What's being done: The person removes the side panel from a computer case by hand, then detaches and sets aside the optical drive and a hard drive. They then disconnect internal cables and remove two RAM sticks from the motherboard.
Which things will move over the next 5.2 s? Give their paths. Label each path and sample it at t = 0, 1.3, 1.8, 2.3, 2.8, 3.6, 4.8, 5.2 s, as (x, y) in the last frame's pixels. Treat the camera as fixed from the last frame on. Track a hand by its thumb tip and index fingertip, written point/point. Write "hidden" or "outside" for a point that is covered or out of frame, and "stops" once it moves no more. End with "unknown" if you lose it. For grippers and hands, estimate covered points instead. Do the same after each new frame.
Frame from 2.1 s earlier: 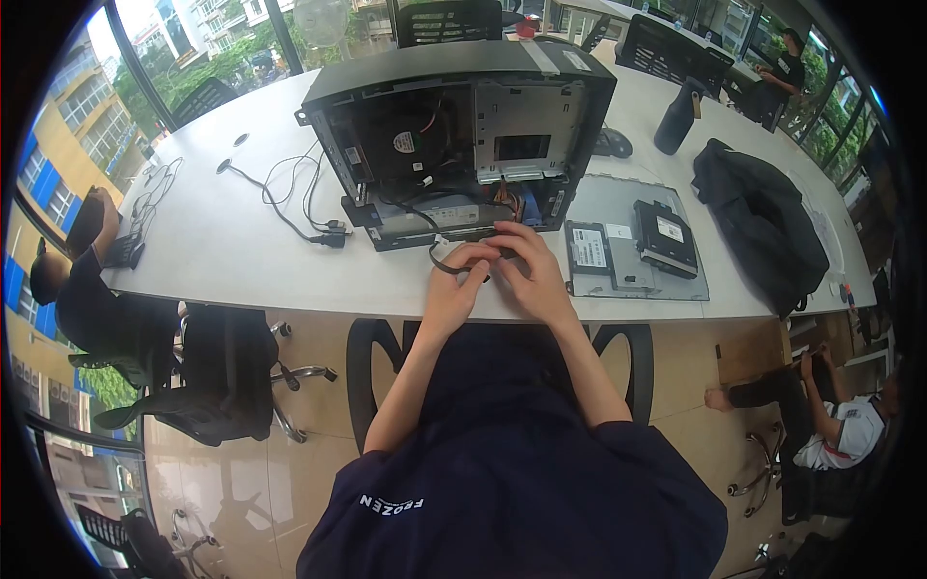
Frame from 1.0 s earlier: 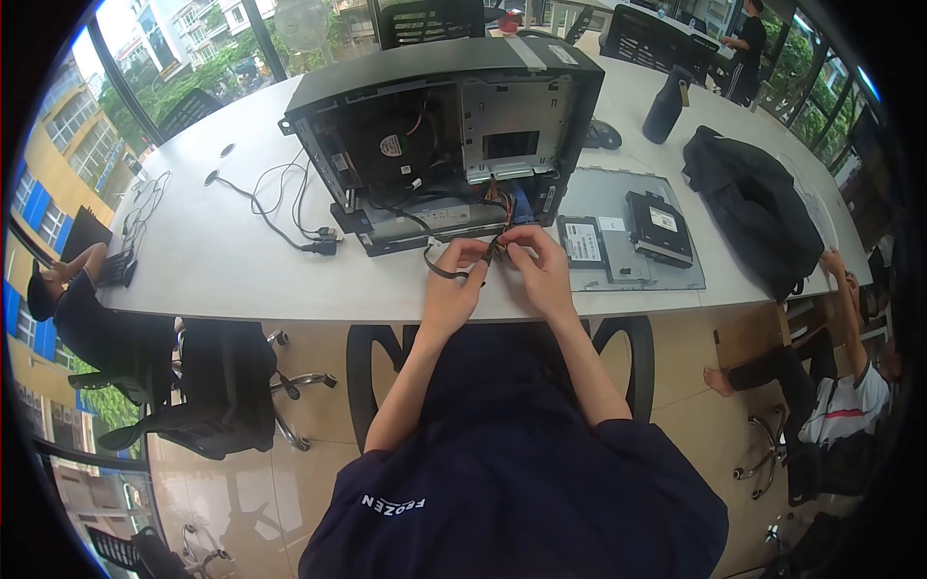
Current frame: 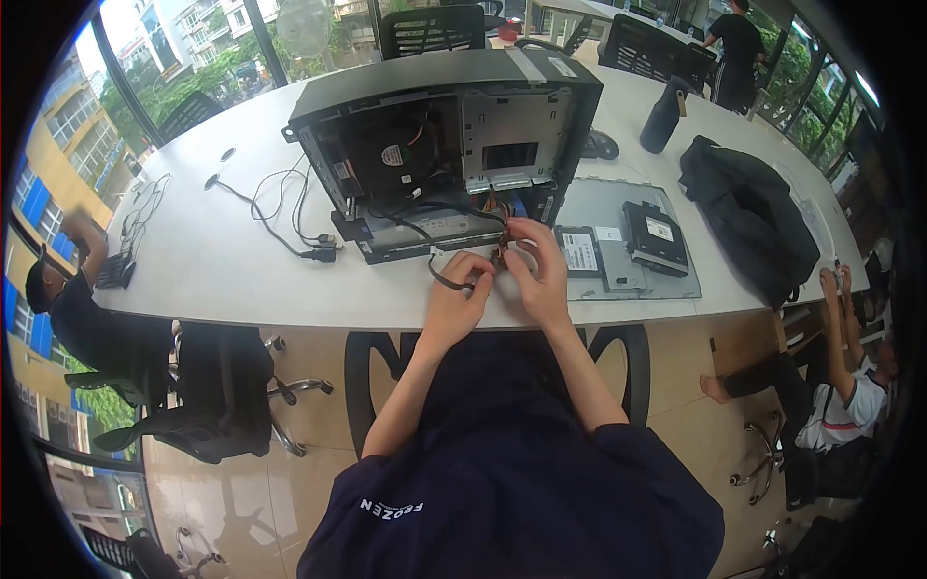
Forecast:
silver metal drive cage: (510, 139) (512, 139) (509, 143) (510, 144) (497, 143) (510, 144) (489, 145) (489, 147)
right hand: (513, 249)/(513, 226) (509, 175)/(493, 187) (499, 183)/(486, 195) (503, 182)/(492, 195) (495, 179)/(484, 193) (502, 181)/(488, 194) (484, 183)/(468, 183) (487, 190)/(473, 186)

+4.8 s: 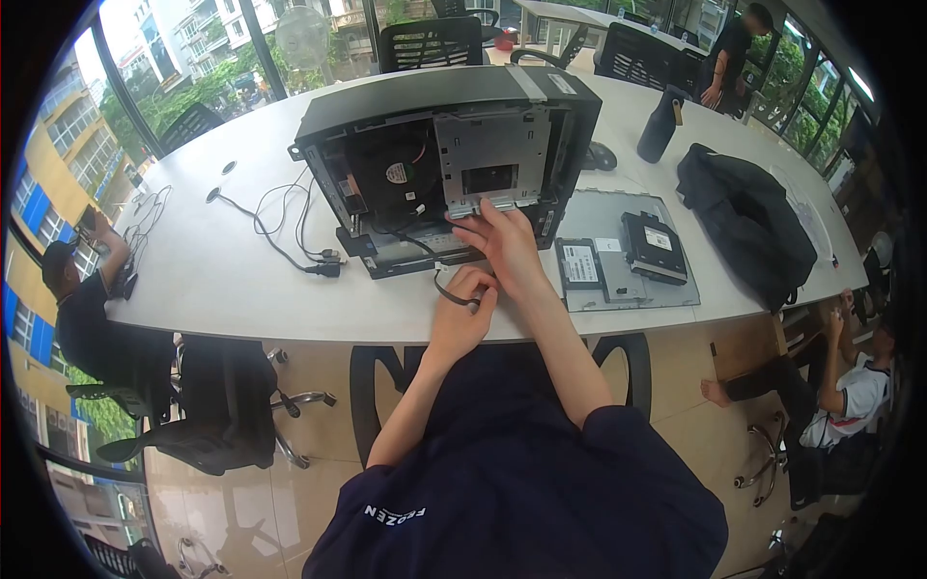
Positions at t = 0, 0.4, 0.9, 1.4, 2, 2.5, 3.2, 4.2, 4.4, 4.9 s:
silver metal drive cage: (491, 161) (491, 163) (493, 165) (493, 165) (499, 183) (533, 243) (699, 221) (640, 229) stops
right hand: (487, 199)/(470, 199) (490, 206)/(476, 202) (490, 207)/(475, 207) (490, 210)/(475, 204) (497, 231)/(491, 224) (553, 295)/(547, 270) (687, 272)/(685, 258) (661, 245)/(650, 242) (664, 250)/(650, 247) (652, 253)/(645, 249)

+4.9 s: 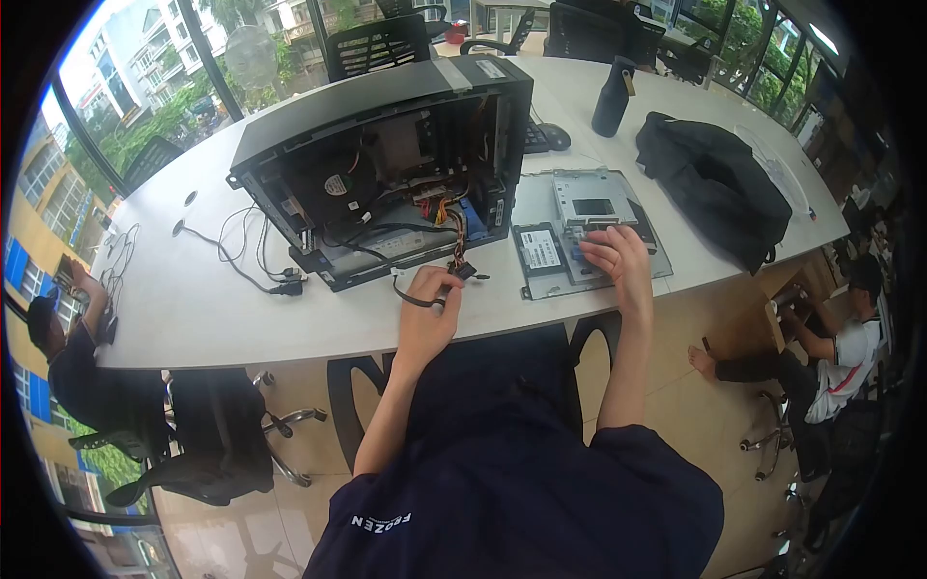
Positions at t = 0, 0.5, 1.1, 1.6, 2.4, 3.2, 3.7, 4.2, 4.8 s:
black desktop computer case: (391, 171) (391, 171) (391, 171) (391, 171) (391, 171) (388, 187) (396, 219) (405, 245) (409, 249)
black SATA data cable: (403, 295) (404, 301) (406, 297) (408, 297) (387, 284) stops
multicoloured power cable with black connectors: (459, 263) (456, 269) (459, 268) (448, 267) (420, 263) stops
left hand: (457, 290)/(459, 287) (451, 293)/(452, 285) (456, 291)/(457, 286) (460, 293)/(453, 280) (260, 233)/(241, 221) (271, 188)/(295, 192) (306, 203)/(313, 205) (324, 234)/(328, 238) (328, 236)/(332, 237)
right hand: (612, 229)/(606, 225) (608, 220)/(597, 214) (550, 242)/(547, 240) (434, 223)/(451, 179) (522, 182)/(538, 162) (507, 87)/(473, 99) (470, 150)/(466, 152) (474, 186)/(477, 198) (472, 191)/(474, 196)

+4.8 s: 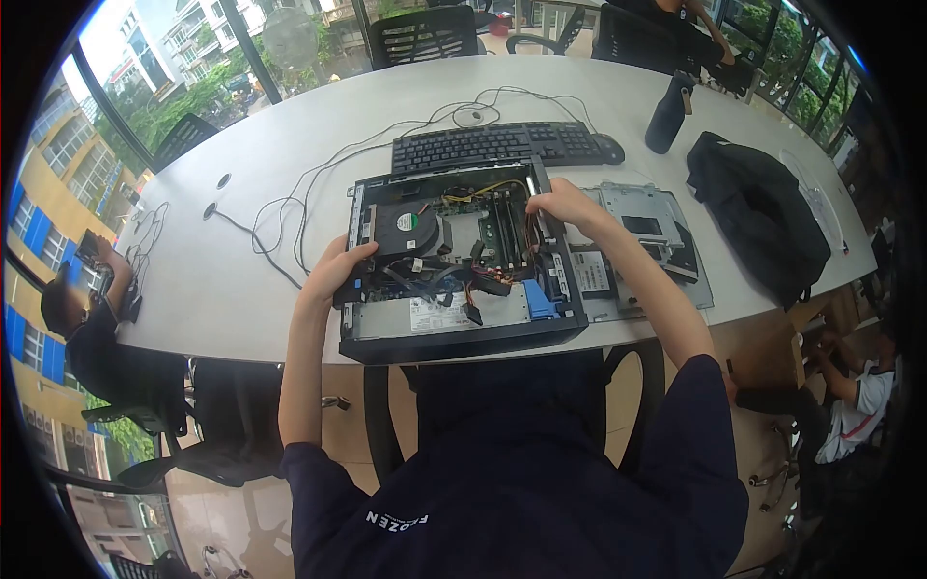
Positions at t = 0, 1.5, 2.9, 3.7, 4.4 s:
multicoloured power cable with black connectors: (472, 300) (530, 265) (527, 271) (528, 263) (526, 260)
left hand: (375, 242)/(378, 242) (529, 277)/(507, 270) (534, 286)/(497, 283) stops
right hand: (528, 207)/(529, 211) (497, 204)/(487, 188) (496, 203)/(495, 189) (500, 197)/(490, 183) (500, 201)/(496, 190)

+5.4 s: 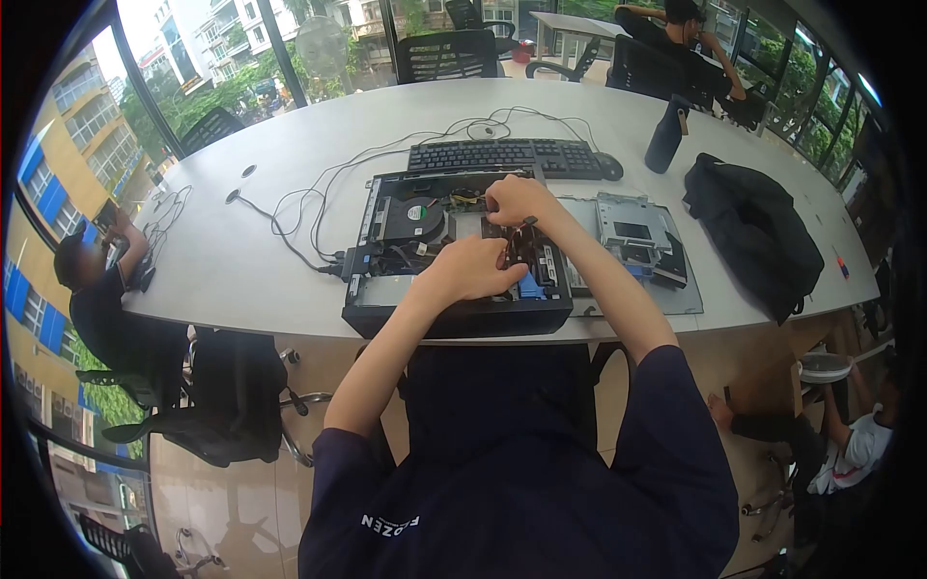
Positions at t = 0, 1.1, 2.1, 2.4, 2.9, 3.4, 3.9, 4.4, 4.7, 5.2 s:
multicoloured power cable with black connectors: (521, 240) (521, 243) (519, 246) (513, 236) (513, 241) (496, 234) (501, 240) (509, 241) (506, 243) (494, 258)
left hand: (521, 269)/(490, 270) (521, 269)/(491, 269) (521, 270)/(495, 268) (519, 261)/(497, 262) (519, 265)/(495, 267) (499, 245)/(487, 251) (501, 250)/(492, 257) (516, 259)/(501, 266) (517, 263)/(498, 269) (519, 279)/(499, 274)

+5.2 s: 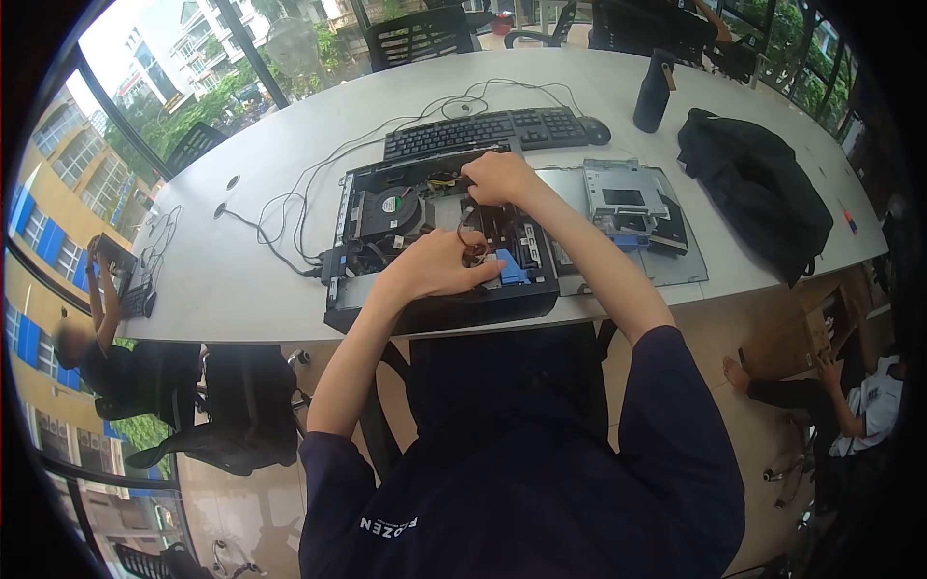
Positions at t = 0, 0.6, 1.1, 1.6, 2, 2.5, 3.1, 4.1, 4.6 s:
RAM stick: hidden hidden hidden hidden hidden (477, 220) (468, 214) (563, 200) hidden
multicoloured power cable with black connectors: (472, 243) (469, 241) (468, 248) (463, 242) (466, 247) (448, 265) stops
left hand: (499, 264)/(479, 259) (501, 266)/(478, 260) (497, 269)/(482, 251) (496, 279)/(484, 252) (497, 277)/(482, 254) (464, 262)/(458, 212) (547, 389)/(532, 375) (546, 383)/(532, 371) (488, 389)/(495, 391)
right hand: (479, 188)/(477, 183) (476, 191)/(475, 180) (480, 190)/(479, 185) (480, 190)/(480, 186) (479, 186)/(478, 182) (474, 197)/(479, 182) (471, 191)/(475, 183) (571, 187)/(572, 179) (471, 170)/(471, 163)

